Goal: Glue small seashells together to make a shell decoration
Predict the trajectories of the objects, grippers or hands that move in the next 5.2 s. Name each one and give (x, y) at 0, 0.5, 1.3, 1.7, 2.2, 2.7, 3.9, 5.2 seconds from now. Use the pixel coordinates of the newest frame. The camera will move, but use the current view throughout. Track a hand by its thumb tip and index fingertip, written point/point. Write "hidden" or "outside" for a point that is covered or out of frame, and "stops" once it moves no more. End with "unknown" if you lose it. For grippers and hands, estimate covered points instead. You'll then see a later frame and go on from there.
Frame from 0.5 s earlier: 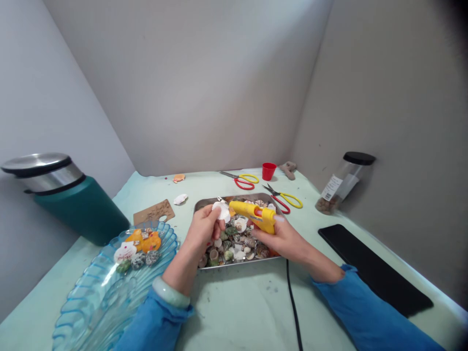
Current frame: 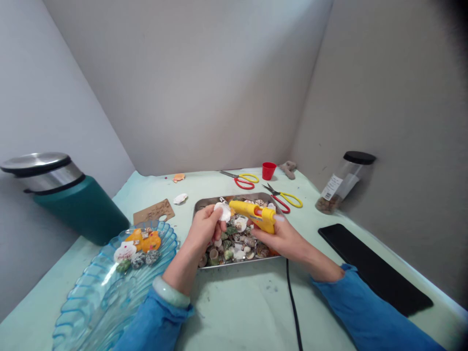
yellow hot glue gun: (257, 213) (256, 213) (256, 213) (255, 214) (255, 214) (261, 207) stops
white seashell ornament: (222, 212) (224, 213) (225, 213) (220, 209) (217, 207) (226, 212) (240, 226) (241, 226)
left hand: (226, 208)/(224, 218) (227, 210)/(226, 219) (228, 210)/(226, 222) (222, 206)/(221, 216) (220, 206)/(219, 217) (230, 211)/(227, 219) (249, 222)/(246, 228) (250, 221)/(244, 229)

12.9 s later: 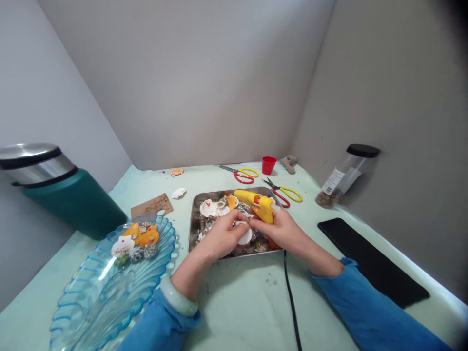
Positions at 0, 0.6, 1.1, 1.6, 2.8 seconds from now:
right hand: (251, 221)/(248, 210) (251, 220)/(246, 209) (251, 221)/(253, 219) stops

